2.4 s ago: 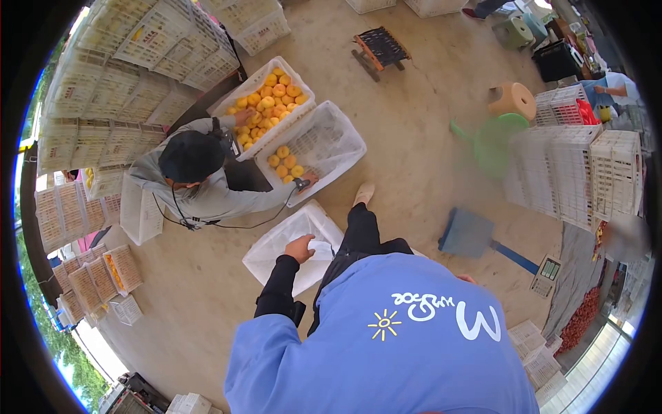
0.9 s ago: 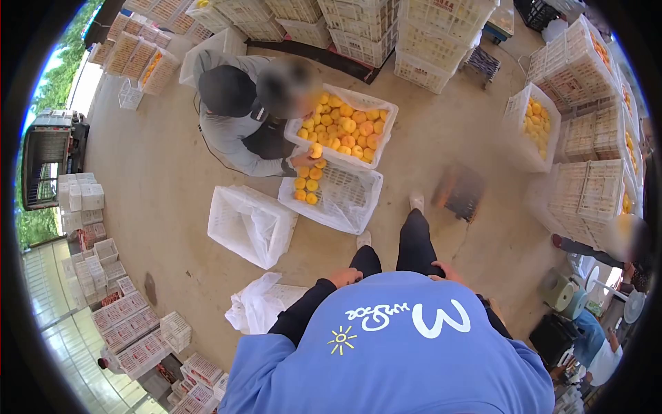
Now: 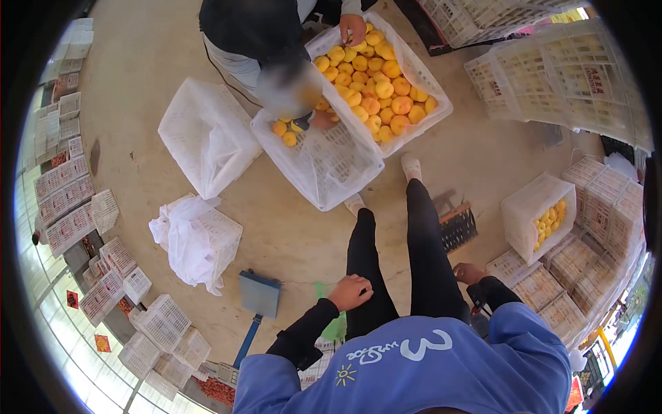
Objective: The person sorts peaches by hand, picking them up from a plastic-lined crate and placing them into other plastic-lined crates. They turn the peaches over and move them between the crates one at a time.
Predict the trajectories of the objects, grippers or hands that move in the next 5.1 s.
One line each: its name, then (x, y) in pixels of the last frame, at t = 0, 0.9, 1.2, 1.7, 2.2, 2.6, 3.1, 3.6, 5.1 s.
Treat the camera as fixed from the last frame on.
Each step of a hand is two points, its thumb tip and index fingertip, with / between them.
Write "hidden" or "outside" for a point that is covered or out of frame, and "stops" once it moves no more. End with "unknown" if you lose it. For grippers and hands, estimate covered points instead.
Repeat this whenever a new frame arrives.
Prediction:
white crate with plastic liner: (210, 137) (210, 137) (210, 137) (210, 137) (210, 137) (210, 137) (210, 137) (213, 144) (256, 210)
small wooden folding stool: (454, 227) (428, 225) (404, 219) (404, 215) stops
left hand: (369, 298)/(366, 293) (370, 227)/(376, 222) (361, 221)/(367, 218) (369, 224)/(364, 211) (411, 231)/(415, 223) (418, 310)/(426, 333) (247, 176)/(233, 175) (237, 164)/(231, 167) (363, 99)/(358, 88)
right hand: (454, 279)/(455, 271) (438, 218)/(437, 215) (423, 186)/(421, 183) (432, 167)/(432, 162) (437, 102)/(442, 89) (433, 93)/(437, 80) (441, 93)/(443, 80) (444, 92)/(448, 79) (432, 94)/(436, 82)

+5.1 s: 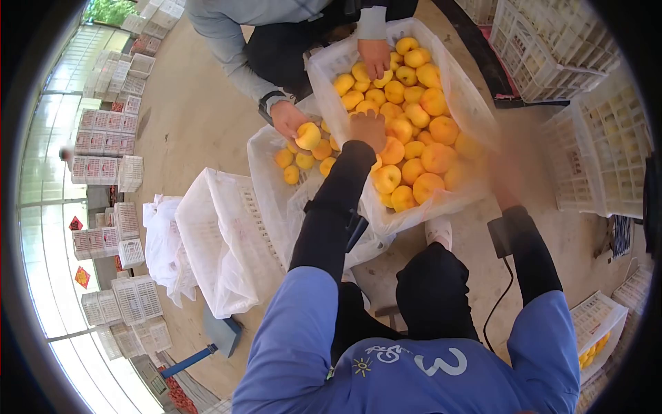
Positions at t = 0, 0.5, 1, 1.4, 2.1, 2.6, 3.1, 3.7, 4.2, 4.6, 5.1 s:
yellow flat peach: hidden hidden hidden hidden (371, 129) (371, 129) (369, 132) (397, 173) (405, 179) stops
left hand: (381, 136)/(377, 120) (367, 129)/(364, 113) (378, 131)/(370, 119) (361, 137)/(354, 124) (247, 259)/(241, 258) (356, 140)/(355, 126) (370, 128)/(365, 113) (397, 176)/(399, 152) (393, 131)/(394, 122) (392, 78)/(379, 66) (370, 79)/(373, 78)

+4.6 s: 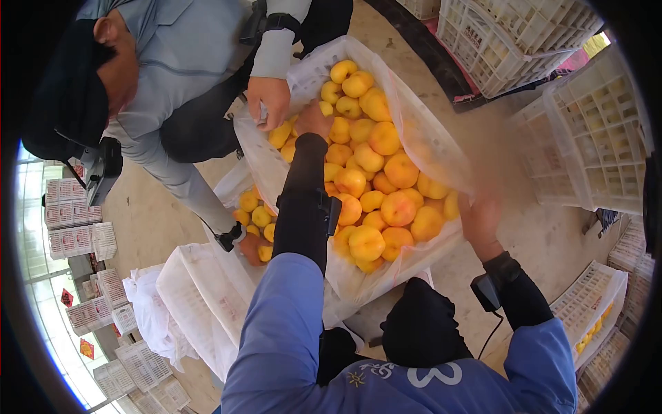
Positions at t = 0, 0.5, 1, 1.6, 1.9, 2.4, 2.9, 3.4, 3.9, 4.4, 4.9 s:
pale greenish-yellow peach: (324, 110) (317, 142) (210, 306) (273, 268) (272, 268) (272, 264) (283, 269) (272, 268) stops
yellow-orange peach: hidden hidden hidden hidden hidden hidden hidden hidden hidden (307, 180) (313, 240)
left hand: (332, 115)/(315, 103) (301, 144)/(306, 135) (222, 325)/(185, 302) (279, 276)/(274, 264) (278, 276)/(275, 264) (279, 270)/(269, 262) (292, 276)/(276, 261) (280, 273)/(265, 260) (282, 233)/(272, 216) (312, 187)/(303, 170) (322, 259)/(302, 221)
right hand: (467, 194)/(476, 166) (464, 192)/(474, 165) (464, 188)/(470, 162) (473, 180)/(482, 155) (473, 182)/(482, 157) (473, 183)/(481, 157) (470, 186)/(480, 160) (466, 192)/(476, 165) stops

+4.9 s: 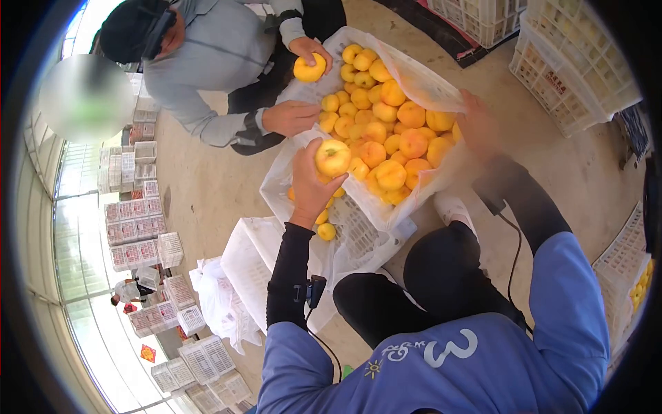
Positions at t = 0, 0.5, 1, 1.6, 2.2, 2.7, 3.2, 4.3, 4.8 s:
white crate with plastic liner: (253, 267) (253, 267) (253, 267) (269, 302) (280, 287) stops
yellow-orange peach: (333, 157) (260, 244) (261, 302) (288, 333) (307, 294) (313, 281) hidden hidden (311, 283)
orange blushed peach: hidden hidden hidden hidden hidden hidden (379, 179) (343, 181) (291, 290)
left hand: (344, 175)/(321, 142) (261, 239)/(278, 221) (275, 293)/(273, 288) (300, 323)/(304, 326) (318, 288)/(314, 286) (323, 282)/(319, 275) (259, 268)/(251, 263) (333, 199)/(318, 178) (278, 292)/(277, 293)
right hand: (461, 114)/(463, 91) (462, 111)/(459, 88) (464, 105)/(464, 84) (464, 103)/(465, 83) (469, 99)/(471, 79) (475, 107)/(479, 84) (461, 115)/(464, 91) (465, 112)/(467, 90) (474, 102)/(475, 82)

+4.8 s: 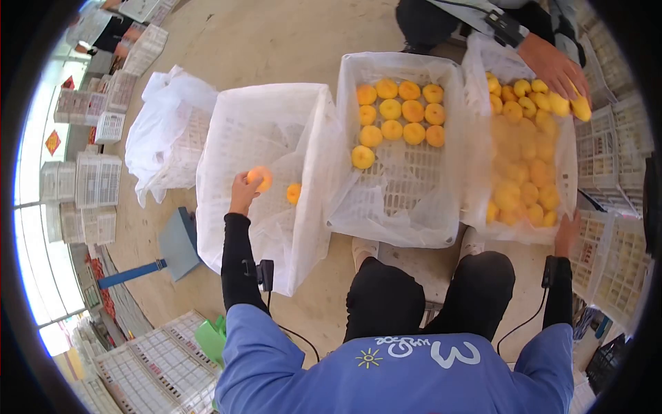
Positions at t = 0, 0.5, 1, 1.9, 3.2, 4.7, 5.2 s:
orange blushed peach: (259, 179) (286, 179) hidden hidden hidden (306, 147) (306, 147)
yellow-orange peach: hidden hidden hidden hidden (486, 144) (257, 145) (301, 165)
left hand: (260, 176)/(252, 174) (285, 174)/(280, 174) (271, 157)/(265, 151) (538, 216)/(538, 201) (493, 147)/(478, 132) (243, 146)/(244, 139) (304, 165)/(301, 154)

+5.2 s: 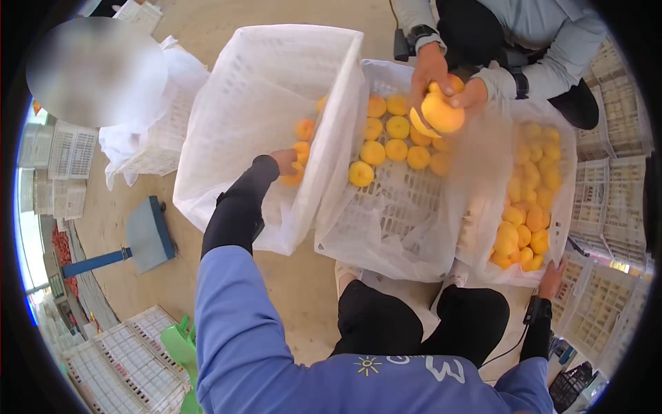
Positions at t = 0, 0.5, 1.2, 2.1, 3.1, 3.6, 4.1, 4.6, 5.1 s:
yellow flat peach: (506, 239) (506, 239) (507, 239) (419, 164) (396, 174) (393, 170) (402, 181) stops
left hand: (295, 173)/(293, 160) (295, 145)/(294, 140) (509, 239)/(513, 220) (422, 167)/(410, 155) (398, 168)/(385, 151) (400, 173)/(392, 145) (364, 272)/(366, 250) (510, 316)/(524, 298) (488, 252)/(492, 239)
right hand: (552, 256)/(561, 249) (552, 264)/(561, 259) (554, 263)/(563, 258) (546, 260)/(555, 253) (552, 262)/(561, 257) (552, 262)/(562, 256) (551, 262)/(561, 257) (549, 265)/(560, 260) (522, 250)/(527, 234)

